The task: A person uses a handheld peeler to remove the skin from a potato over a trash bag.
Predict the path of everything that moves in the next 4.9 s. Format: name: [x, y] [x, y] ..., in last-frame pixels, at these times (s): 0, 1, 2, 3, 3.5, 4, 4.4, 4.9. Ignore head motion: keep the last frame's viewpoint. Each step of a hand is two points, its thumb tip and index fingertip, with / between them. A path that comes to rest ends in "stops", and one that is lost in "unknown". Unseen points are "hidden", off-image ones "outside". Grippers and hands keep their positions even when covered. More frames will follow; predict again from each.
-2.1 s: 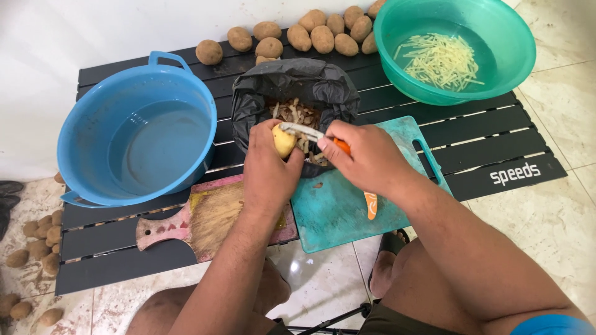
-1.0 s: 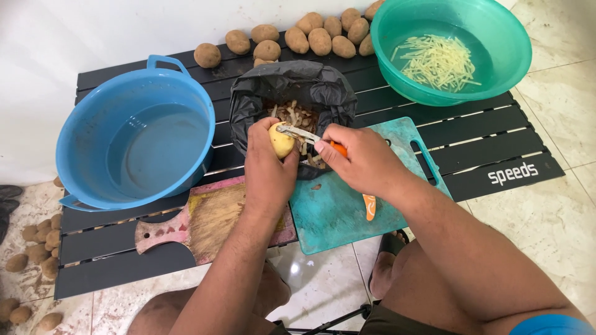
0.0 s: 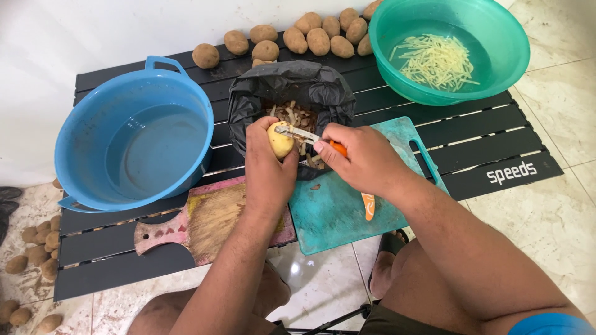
partly peeled potato: [280, 140] [272, 142] [274, 140] [276, 140] [274, 138] [276, 140] [248, 133] [218, 127]
orange-handled peeler: [318, 140] [317, 139] [311, 143] [315, 138] [322, 127] [325, 127] [327, 141] [313, 184]
left hand: [293, 143]/[273, 119] [252, 122]/[286, 136] [248, 120]/[290, 142] [248, 122]/[290, 138] [247, 119]/[287, 128] [250, 125]/[286, 118] [215, 124]/[259, 111] [185, 123]/[225, 114]
right hand: [319, 144]/[325, 155] [316, 142]/[320, 149] [312, 145]/[317, 156] [316, 137]/[320, 153] [328, 133]/[322, 123] [329, 134]/[325, 121] [336, 153]/[329, 141] [318, 191]/[320, 187]

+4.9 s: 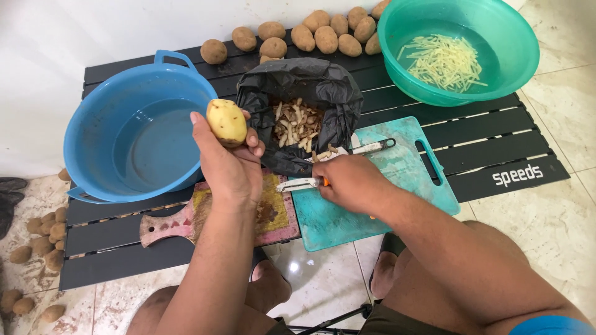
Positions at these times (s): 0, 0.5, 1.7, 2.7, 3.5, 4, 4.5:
partly peeled potato: [226, 122] [244, 119] [278, 124] [283, 139] [198, 329] [191, 299] [212, 254]
orange-handled peeler: [319, 181] [332, 125] [332, 127] [337, 116] hidden hidden hidden
left hand: [194, 117]/[233, 110] [225, 115]/[246, 109] [281, 127]/[272, 103] [280, 136]/[265, 121] outside/[196, 297] outside/[193, 256] [192, 292]/[212, 222]
right hand: [323, 189]/[325, 185] [321, 140]/[321, 106] [331, 137]/[334, 125] [339, 123]/[339, 111] unknown

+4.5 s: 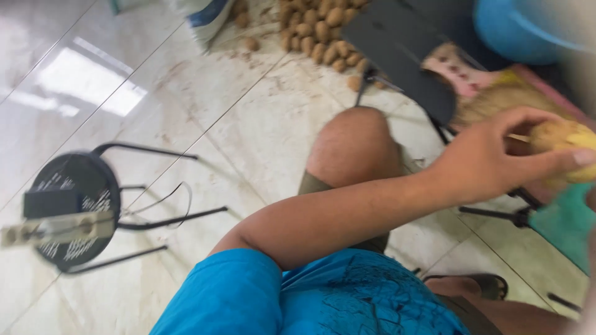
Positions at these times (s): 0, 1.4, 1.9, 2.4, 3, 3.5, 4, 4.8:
partly peeled potato: [565, 149] [430, 120] [389, 74] [380, 76] [418, 84] [417, 60] [414, 64] [407, 77]
orange-handled peeler: hidden [474, 130] [417, 83] [417, 81] [457, 93] [447, 70] [446, 75] [444, 85]
left hand: [553, 160]/[563, 123] [144, 130]/[100, 133] [117, 152]/[114, 178] [312, 87]/[290, 60] [119, 119]/[72, 138] [100, 167]/[89, 195] [119, 156]/[95, 170] [343, 102]/[318, 60]
right hand: [576, 164]/[585, 134] [419, 139]/[441, 120] [386, 90]/[405, 61] [374, 94]/[404, 70] [410, 99]/[437, 75] [409, 80]/[438, 48] [407, 82]/[436, 52] [398, 94]/[433, 88]

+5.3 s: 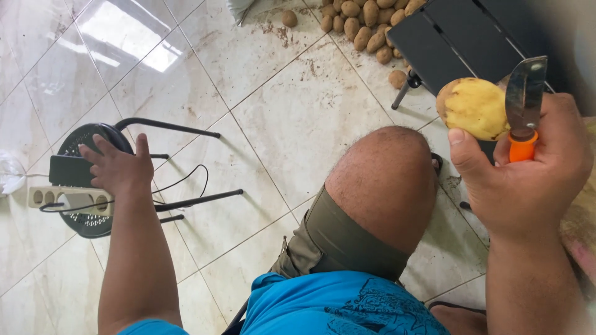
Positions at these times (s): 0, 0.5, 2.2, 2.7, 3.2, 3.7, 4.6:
partly peeled potato: [474, 108] [479, 104] outside outside outside outside outside
orange-handled peeler: [523, 128] [528, 126] outside outside outside outside outside
left hand: [141, 133]/[94, 138] [253, 110]/[225, 91] outside outside outside outside outside
right hand: [452, 125]/[497, 113] [461, 121]/[502, 98] outside outside unknown

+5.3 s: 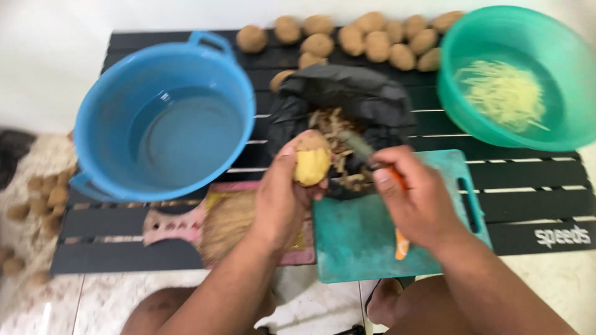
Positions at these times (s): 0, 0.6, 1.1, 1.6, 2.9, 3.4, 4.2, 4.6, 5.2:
partly peeled potato: [310, 158] [315, 175] [320, 177] [322, 155] [321, 163] [314, 160] [316, 161] [327, 166] [328, 169]
orange-handled peeler: [377, 163] [355, 183] [358, 180] [357, 156] [343, 151] [355, 144] [346, 158] [348, 151] [356, 144]
left hand: [292, 150]/[315, 135] [287, 162]/[327, 159] [294, 162]/[331, 155] [299, 139]/[333, 152] [301, 143]/[335, 159] [294, 139]/[328, 155] [293, 138]/[326, 159] [307, 143]/[336, 163] [307, 146]/[339, 139]
right hand: [381, 171]/[374, 161] [357, 187]/[356, 184] [358, 185]/[359, 183] [358, 158]/[358, 167] [346, 146]/[344, 171] [355, 146]/[354, 158] [349, 159]/[347, 165] [349, 151]/[351, 163] [359, 155]/[355, 139]

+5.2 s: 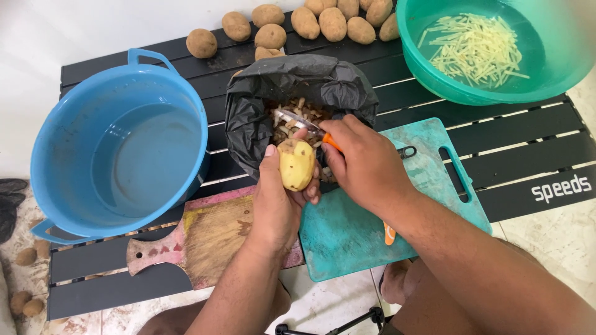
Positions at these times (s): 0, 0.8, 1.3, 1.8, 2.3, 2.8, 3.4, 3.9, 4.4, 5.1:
partly peeled potato: [296, 165] [281, 162] [282, 165] [284, 164] [292, 169] [299, 169] [286, 165] stops
orange-handled peeler: [321, 133] [331, 145] [323, 167] [323, 163] [322, 157] [328, 139] [321, 162] [318, 154] [326, 152] [324, 150]
left hand: [267, 146]/[304, 131] [254, 148]/[295, 142] [249, 149]/[295, 140] [254, 148]/[295, 142] [264, 150]/[306, 169] [271, 148]/[309, 165] [255, 143]/[302, 161] [264, 151]/[303, 171] [260, 142]/[295, 163] [267, 144]/[297, 166]
right hand: [327, 144]/[320, 128] [333, 156]/[329, 149] [324, 169]/[324, 173] [325, 165]/[327, 173] [322, 157]/[328, 171] [328, 140]/[332, 158] [323, 160]/[329, 176] [318, 153]/[326, 169] [325, 153]/[331, 169] [324, 149]/[331, 165]

